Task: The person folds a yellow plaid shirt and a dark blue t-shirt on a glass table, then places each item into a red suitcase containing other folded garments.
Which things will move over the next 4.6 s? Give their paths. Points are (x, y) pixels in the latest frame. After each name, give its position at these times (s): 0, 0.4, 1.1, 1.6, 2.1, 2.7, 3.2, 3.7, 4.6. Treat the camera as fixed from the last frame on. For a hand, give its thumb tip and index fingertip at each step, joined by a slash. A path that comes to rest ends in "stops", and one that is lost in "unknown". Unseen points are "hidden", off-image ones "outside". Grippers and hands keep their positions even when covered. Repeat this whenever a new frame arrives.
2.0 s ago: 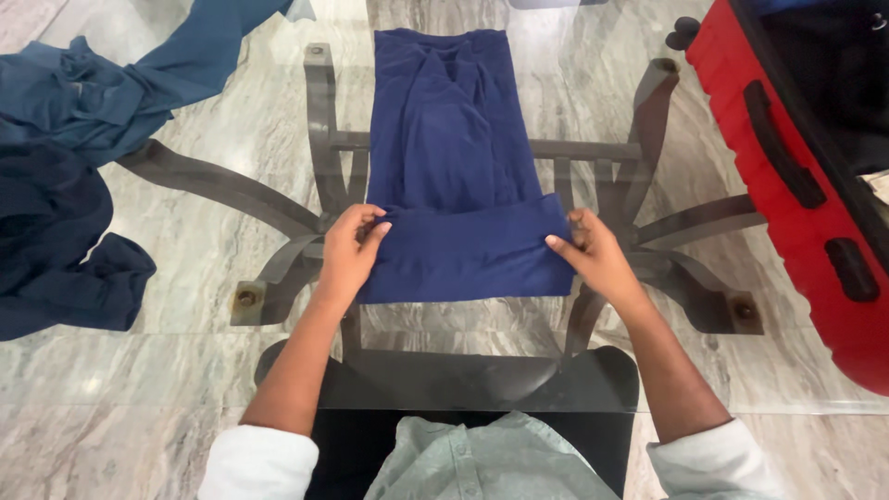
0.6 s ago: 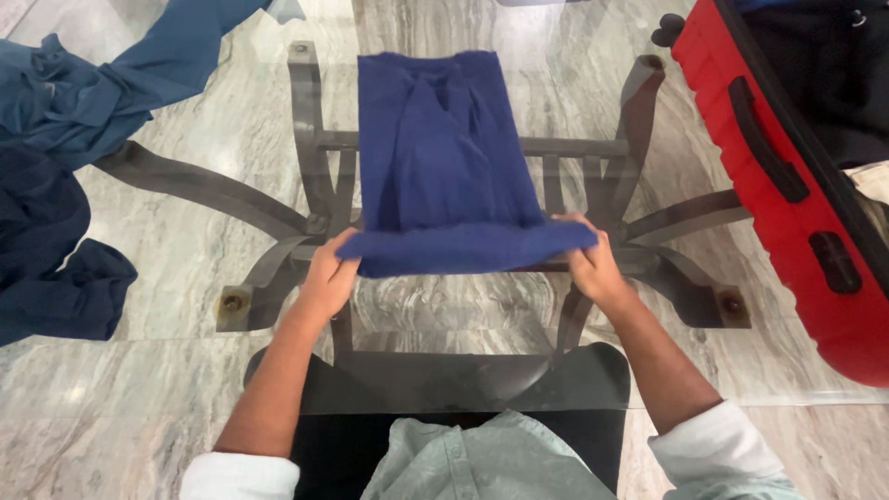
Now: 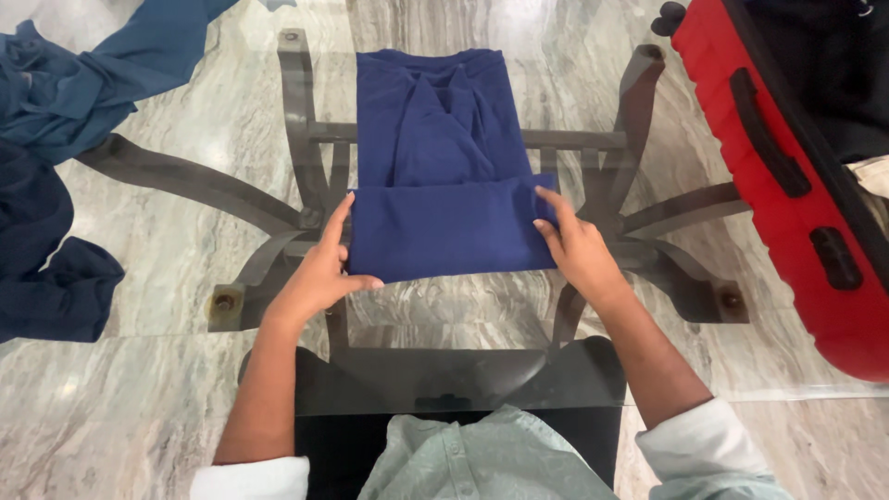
left hand: (378, 291)/(351, 198) (453, 270)/(440, 202) (344, 259)/(386, 216) (361, 246)/(384, 215) (364, 211)/(367, 220) (383, 263)/(358, 194) (369, 265)/(358, 195) (376, 210)/(361, 221) (358, 187)/(348, 198)
right hand: (537, 226)/(542, 188) (470, 262)/(481, 198) (565, 235)/(545, 192) (556, 234)/(539, 208) (559, 203)/(575, 165) (549, 242)/(570, 191) (563, 239)/(571, 201) (554, 199)/(555, 194) (560, 187)/(562, 201)

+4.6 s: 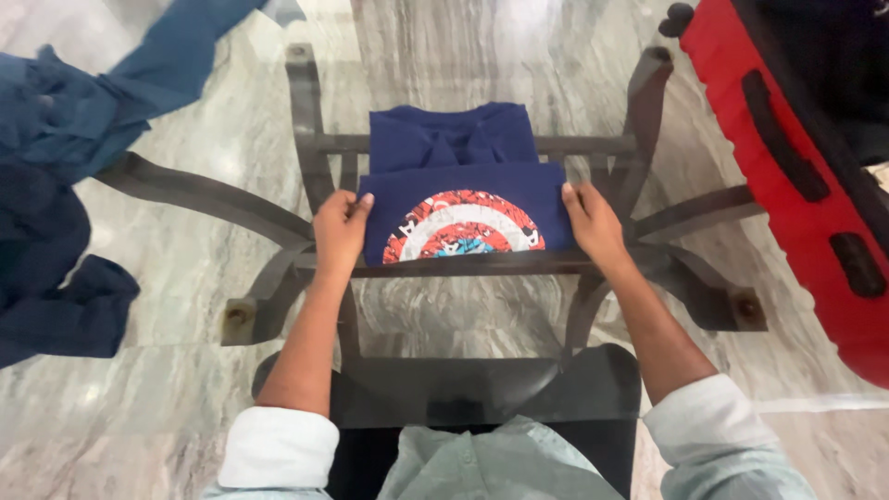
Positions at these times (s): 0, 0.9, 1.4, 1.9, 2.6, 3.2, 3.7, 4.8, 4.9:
dark blue t-shirt with shield print: (460, 186) (457, 189) (466, 200) (471, 193) (468, 193) (479, 224) (474, 233) stops
left hand: (367, 193)/(357, 203) (353, 261)/(354, 204) (379, 235)/(399, 207) (370, 184)/(372, 174) (400, 261)/(390, 186) (388, 198)/(381, 177) (468, 209)/(466, 173) (445, 251)/(418, 203) (419, 239)/(380, 202)
right hand: (568, 190)/(570, 203) (570, 240)/(568, 217) (565, 240)/(546, 213) (572, 168)/(575, 156) (545, 243)/(551, 180) (570, 165)/(572, 158) (483, 213)/(484, 174) (495, 256)/(503, 197) (513, 252)/(524, 197)

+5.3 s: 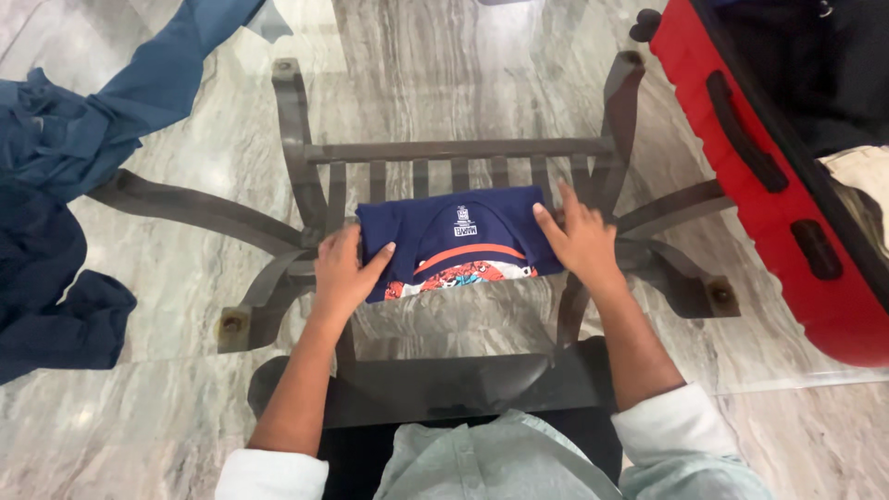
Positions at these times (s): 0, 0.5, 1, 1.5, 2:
dark blue t-shirt with shield print: (457, 243) (450, 239) (473, 267) (570, 243) (718, 250)
left hand: (388, 249)/(364, 230) (376, 253)/(346, 208) (333, 276)/(399, 250) (397, 289)/(453, 246) (591, 279)/(585, 236)
right hand: (532, 218)/(554, 190) (533, 227)/(545, 197) (585, 256)/(566, 221) (777, 315)/(676, 235) (856, 318)/(788, 275)

